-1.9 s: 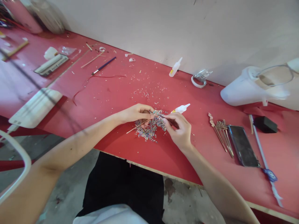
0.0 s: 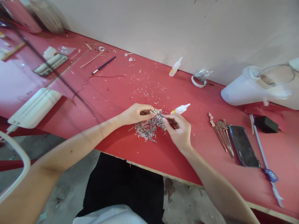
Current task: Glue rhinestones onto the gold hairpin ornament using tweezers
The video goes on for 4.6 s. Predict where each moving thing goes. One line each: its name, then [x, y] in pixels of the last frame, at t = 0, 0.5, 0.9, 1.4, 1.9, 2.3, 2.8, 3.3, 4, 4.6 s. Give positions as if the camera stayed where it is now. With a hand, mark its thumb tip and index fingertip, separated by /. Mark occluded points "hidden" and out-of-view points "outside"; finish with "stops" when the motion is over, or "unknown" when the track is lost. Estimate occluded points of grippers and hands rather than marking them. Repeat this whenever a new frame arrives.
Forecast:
gold hairpin with ornament: [144, 120] [144, 120] [145, 120] [145, 121] [142, 121] [145, 119] [145, 109] [138, 99] [139, 99] [147, 97]
metal tweezers: [166, 118] [166, 118] [167, 117] [167, 117] [169, 117] [170, 116] [165, 116] [166, 122] [167, 127] [169, 125]
left hand: [156, 117]/[155, 118] [154, 117]/[155, 116] [153, 117]/[155, 116] [155, 116]/[154, 118] [154, 120]/[151, 122] [156, 115]/[157, 119] [153, 109]/[151, 116] [151, 109]/[149, 116] [153, 108]/[148, 115] [160, 109]/[155, 115]

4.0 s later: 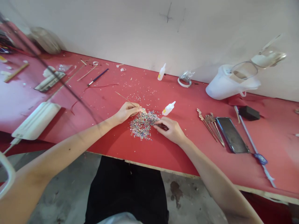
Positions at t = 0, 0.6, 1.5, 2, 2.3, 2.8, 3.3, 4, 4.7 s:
gold hairpin with ornament: [130, 102] [137, 100] [136, 101] [136, 100] [136, 101] [136, 101] [137, 101] [137, 102] [140, 108]
metal tweezers: [159, 125] [161, 123] [162, 122] [162, 123] [163, 123] [158, 127] [157, 128] [160, 125] [166, 120]
left hand: [143, 109]/[141, 115] [150, 109]/[147, 115] [149, 109]/[146, 116] [149, 109]/[146, 116] [149, 109]/[146, 116] [149, 109]/[147, 116] [150, 110]/[147, 117] [150, 110]/[147, 117] [152, 115]/[154, 116]
right hand: [155, 126]/[154, 125] [158, 125]/[157, 124] [159, 124]/[158, 123] [160, 125]/[159, 125] [161, 125]/[160, 125] [157, 129]/[156, 128] [156, 130]/[155, 130] [158, 127]/[159, 127] [163, 121]/[163, 121]

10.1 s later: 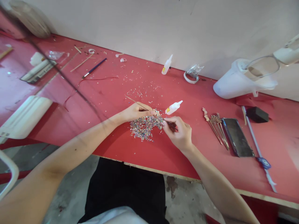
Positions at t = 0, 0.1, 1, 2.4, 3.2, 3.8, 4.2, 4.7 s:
gold hairpin with ornament: [142, 106] [142, 106] [142, 105] [140, 105] [140, 113] [138, 107] [134, 97] [137, 94]
metal tweezers: [167, 121] [167, 121] [168, 121] [171, 114] [161, 113] [159, 112] [157, 118] [151, 121]
left hand: [155, 114]/[157, 115] [155, 114]/[157, 115] [155, 114]/[157, 115] [154, 111]/[155, 114] [151, 113]/[151, 116] [145, 101]/[148, 100] [144, 93]/[148, 98] [151, 93]/[155, 100]
right hand: [165, 123]/[165, 121] [165, 123]/[165, 121] [165, 123]/[165, 121] [170, 113]/[167, 114] [160, 111]/[156, 113] [159, 117]/[152, 117] [154, 118]/[151, 114] [167, 109]/[171, 106]

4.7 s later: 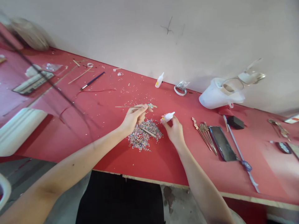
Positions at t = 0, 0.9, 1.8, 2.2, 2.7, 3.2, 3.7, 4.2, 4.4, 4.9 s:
gold hairpin with ornament: [135, 107] [143, 117] [143, 122] stops
white glue bottle with yellow label: [168, 117] [179, 120] [178, 125] stops
left hand: [148, 106]/[152, 113] [155, 121]/[158, 126] [156, 126]/[157, 133] [157, 125]/[157, 133] [157, 125]/[155, 133] [157, 126]/[155, 133] [157, 125]/[157, 130] stops
right hand: [162, 119]/[165, 117] [185, 116]/[177, 117] [182, 120]/[175, 121] [181, 120]/[175, 121] [180, 120]/[175, 121] [180, 120]/[175, 121] [180, 121]/[176, 122] [180, 121]/[175, 122] [179, 122]/[175, 122] [178, 123]/[175, 122]

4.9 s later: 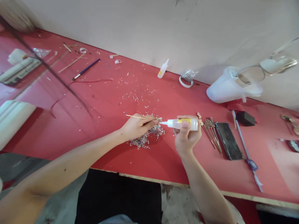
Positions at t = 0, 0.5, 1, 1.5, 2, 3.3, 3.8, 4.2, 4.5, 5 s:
gold hairpin with ornament: [143, 118] [143, 119] [144, 118] [144, 118] [144, 118] [139, 113] [140, 111] [140, 113] [143, 116] [143, 116]
white glue bottle with yellow label: [181, 124] [183, 125] [182, 125] [181, 126] [179, 126] [185, 114] [189, 126] [181, 117] [184, 119] [183, 120]
left hand: [158, 122]/[158, 127] [157, 122]/[159, 126] [158, 122]/[159, 126] [158, 122]/[157, 127] [158, 122]/[157, 128] [156, 116]/[158, 123] [154, 113]/[148, 123] [156, 115]/[154, 122] [158, 120]/[154, 128] [159, 120]/[157, 127]
right hand: [183, 121]/[179, 118] [186, 122]/[181, 120] [185, 122]/[180, 119] [179, 124]/[178, 120] [177, 124]/[176, 120] [198, 107]/[185, 116] [200, 118]/[185, 119] [185, 113]/[180, 121] [184, 116]/[183, 118] [182, 118]/[182, 117]

